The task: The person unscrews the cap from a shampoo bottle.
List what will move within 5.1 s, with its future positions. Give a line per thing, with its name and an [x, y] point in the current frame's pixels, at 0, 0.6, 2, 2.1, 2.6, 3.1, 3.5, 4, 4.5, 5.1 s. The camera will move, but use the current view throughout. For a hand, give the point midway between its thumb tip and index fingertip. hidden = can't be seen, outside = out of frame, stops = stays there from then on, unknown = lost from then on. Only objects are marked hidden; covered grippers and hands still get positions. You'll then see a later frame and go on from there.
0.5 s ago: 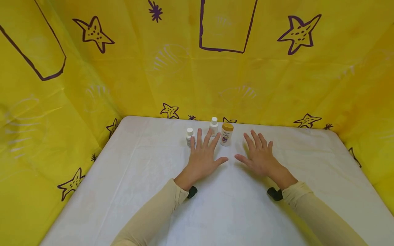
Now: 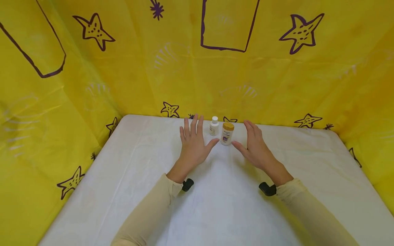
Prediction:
small white bottle: [190, 137] [190, 137] [189, 136] [189, 136] [190, 136] [193, 138] [199, 137] [211, 137] [222, 136] [224, 138]
small white cap: [190, 130] [190, 130] [190, 129] [190, 129] [192, 130] [195, 133] [201, 131] [216, 130] [227, 129] [229, 131]
left hand: [208, 128] [192, 126] [192, 135] [192, 135] [192, 135] [195, 139] [203, 140] [217, 140] [227, 140] [229, 143]
right hand: [237, 132] [218, 125] [189, 129] [188, 130] [188, 132] [192, 134] [199, 133] [212, 131] [222, 130] [225, 133]

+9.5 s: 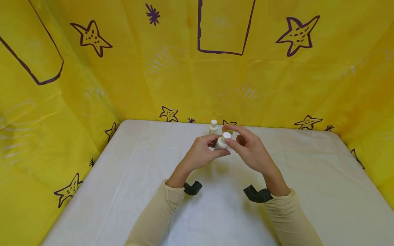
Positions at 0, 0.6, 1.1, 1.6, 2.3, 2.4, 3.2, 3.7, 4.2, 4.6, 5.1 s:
small white bottle: [222, 143] [223, 146] [221, 144] [222, 144] [224, 147] [223, 147] [192, 124] [177, 125] [170, 130] [171, 134] [171, 134]
small white cap: [227, 136] [230, 139] [227, 137] [227, 136] [231, 139] [233, 137] [215, 133] [190, 131] [185, 137] [185, 139] [185, 140]
left hand: [227, 149] [229, 152] [227, 149] [227, 149] [229, 152] [227, 151] [195, 123] [178, 123] [171, 129] [170, 133] [169, 133]
right hand: [223, 136] [226, 141] [223, 139] [226, 137] [226, 140] [228, 138] [211, 133] [187, 132] [182, 138] [182, 141] [182, 143]

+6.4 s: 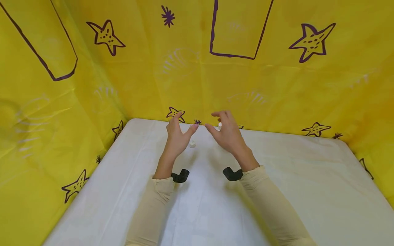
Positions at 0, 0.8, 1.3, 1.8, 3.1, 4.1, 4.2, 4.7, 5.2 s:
yellow shampoo cap: [236, 132] [236, 132] [236, 132] [236, 132] [245, 127] [239, 135] [238, 135] [238, 138] [238, 129]
left hand: [187, 118] [222, 134] [230, 134] [233, 137] [241, 142] [235, 151] [235, 152] [234, 153] [234, 146]
right hand: [207, 121] [233, 124] [234, 127] [232, 132] [243, 127] [235, 135] [235, 136] [235, 137] [239, 130]

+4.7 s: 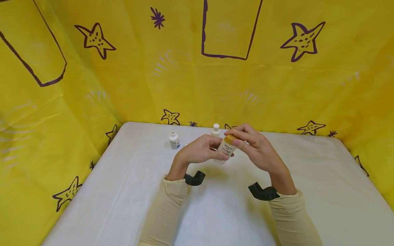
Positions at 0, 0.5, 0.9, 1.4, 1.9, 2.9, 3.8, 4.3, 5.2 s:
yellow shampoo cap: [231, 139] [231, 130] [234, 131] stops
left hand: [228, 155] [228, 147] [231, 147] [231, 144] [230, 146] [231, 150] stops
right hand: [228, 138] [232, 131] [231, 132] [230, 132] stops

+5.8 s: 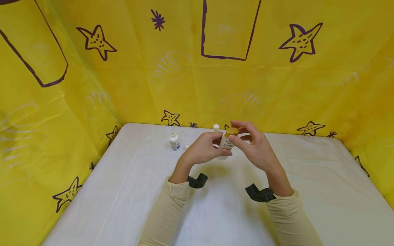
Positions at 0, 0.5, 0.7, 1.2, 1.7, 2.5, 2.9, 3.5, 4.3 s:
cream shampoo bottle: [226, 143] [227, 145] [226, 144] [227, 144] [229, 144] [228, 144] [230, 145] [229, 145] [214, 136]
yellow shampoo cap: [232, 132] [235, 134] [233, 132] [234, 133] [235, 133] [234, 132] [237, 133] [237, 133] [238, 126]
left hand: [228, 151] [231, 152] [229, 152] [229, 153] [231, 153] [231, 151] [232, 151] [232, 151] [217, 140]

